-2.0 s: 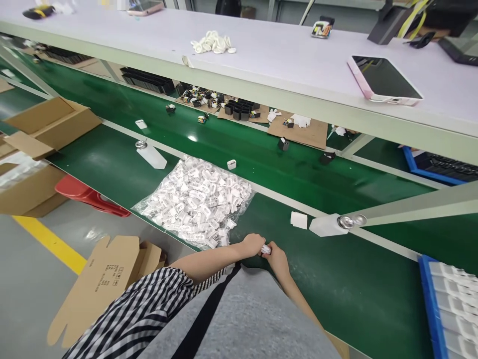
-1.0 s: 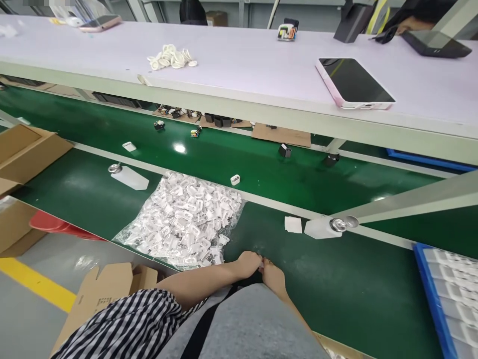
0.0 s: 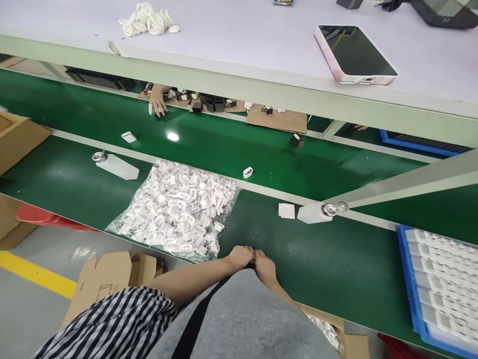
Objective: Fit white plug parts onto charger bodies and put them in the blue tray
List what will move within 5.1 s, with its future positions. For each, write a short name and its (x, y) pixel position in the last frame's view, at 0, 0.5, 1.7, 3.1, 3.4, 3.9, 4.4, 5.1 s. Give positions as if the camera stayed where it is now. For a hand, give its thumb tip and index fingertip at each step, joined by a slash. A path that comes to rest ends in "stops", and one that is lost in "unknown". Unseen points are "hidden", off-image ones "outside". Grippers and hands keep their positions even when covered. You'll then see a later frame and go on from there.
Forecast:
white charger body: (253, 257) (283, 245) (307, 237) stops
white charger body: (248, 173) (248, 173) (248, 173) (247, 252) (246, 251) (246, 253) (247, 253) (253, 249)
white plug part: hidden hidden (231, 227) (272, 231) (254, 246) (248, 248) (249, 248) (253, 247)
right hand: (257, 258)/(254, 256) (283, 248)/(284, 240) (260, 250)/(260, 239) (267, 233)/(270, 226) (252, 247)/(251, 243) stops

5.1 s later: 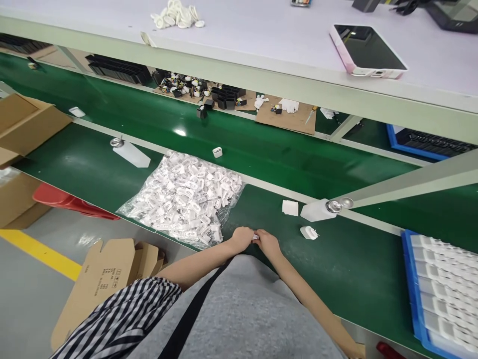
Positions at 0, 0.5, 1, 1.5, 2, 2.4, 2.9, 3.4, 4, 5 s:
white charger body: (255, 237) (254, 239) (259, 252) (307, 238) stops
white charger body: (217, 153) (217, 153) (217, 153) (217, 153) (259, 161) (247, 241) (248, 238) (246, 238) (259, 229) (258, 231)
white plug part: (255, 236) (257, 244) (259, 251) hidden hidden hidden hidden hidden hidden hidden
white plug part: hidden hidden hidden hidden hidden hidden hidden (243, 218) (249, 226) (258, 229)
left hand: (250, 238)/(250, 240) (251, 242)/(251, 242) (256, 252)/(260, 243) (240, 176)/(239, 169) (257, 181)/(256, 177) (246, 246)/(246, 225) (226, 194)/(227, 194) (240, 218)/(243, 212) (252, 226)/(253, 222) (255, 233)/(258, 225)
right hand: (255, 239)/(252, 235) (256, 243)/(253, 240) (263, 256)/(260, 247) (306, 240)/(310, 243) (281, 248)/(279, 253) (270, 240)/(268, 243) (265, 246)/(262, 248) (248, 245)/(248, 228) (259, 237)/(260, 221) (262, 233)/(259, 229)

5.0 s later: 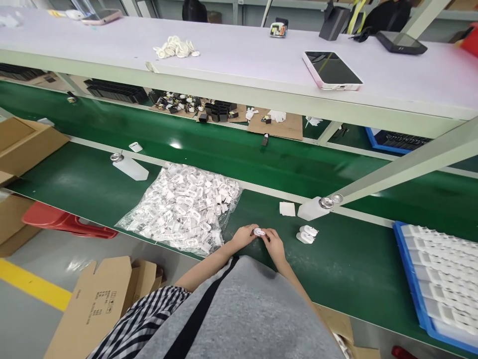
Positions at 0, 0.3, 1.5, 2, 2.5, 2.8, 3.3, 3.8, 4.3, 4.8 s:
white charger body: (258, 232) (260, 232) hidden hidden (258, 255) (268, 258) (304, 247) (303, 244) stops
white charger body: (135, 147) (135, 147) (135, 147) (135, 147) (135, 147) (135, 147) (135, 147) (135, 147) (135, 147) (201, 155)
white plug part: (258, 231) (260, 231) hidden hidden hidden (269, 256) hidden hidden hidden hidden
white plug part: hidden hidden hidden hidden hidden hidden hidden hidden (225, 207) (240, 218)

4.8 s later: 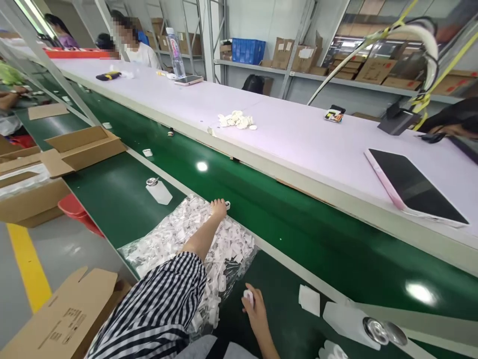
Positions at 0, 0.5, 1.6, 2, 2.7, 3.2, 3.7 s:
white charger body: (227, 204) (272, 279) (263, 336) (266, 339) (269, 339) (269, 338) outside
white plug part: (249, 296) (281, 342) (266, 335) (267, 337) (269, 337) hidden hidden
left hand: (224, 210)/(225, 202) (267, 282)/(274, 273) (264, 342)/(268, 325) (263, 342)/(268, 328) (261, 340)/(263, 331) (261, 335)/(262, 336) (246, 316)/(249, 306)
right hand: (246, 296)/(246, 285) (277, 346)/(279, 332) (271, 342)/(268, 333) (270, 342)/(266, 334) (270, 345)/(268, 332) (269, 341)/(266, 329) outside

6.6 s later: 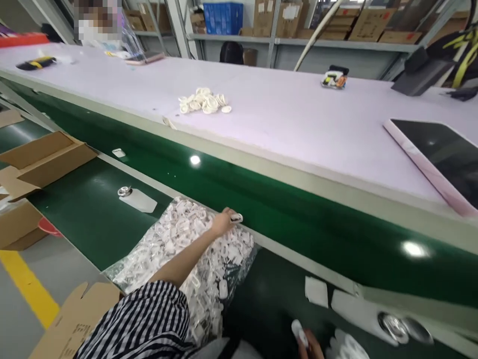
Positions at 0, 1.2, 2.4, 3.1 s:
white charger body: (236, 217) outside outside outside
white plug part: (300, 333) (271, 345) hidden hidden
left hand: (232, 227)/(235, 219) (268, 350)/(271, 336) (241, 329)/(250, 320) (243, 312)/(245, 301)
right hand: (292, 319)/(292, 312) (275, 352)/(271, 340) outside outside

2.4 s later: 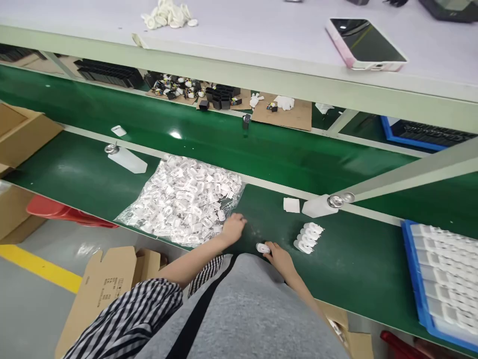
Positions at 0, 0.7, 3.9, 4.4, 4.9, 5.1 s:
white charger body: (263, 248) (298, 250) stops
white charger body: (119, 131) (119, 131) (179, 138) (210, 180) (254, 240) (257, 238)
white plug part: hidden (239, 219) hidden hidden (258, 235) (258, 234)
left hand: (237, 226)/(243, 222) (236, 214)/(237, 210) (185, 151)/(188, 146) (214, 192)/(216, 197) (254, 239)/(255, 233) (254, 238)/(254, 234)
right hand: (266, 253)/(264, 245) (295, 258)/(297, 270) unknown

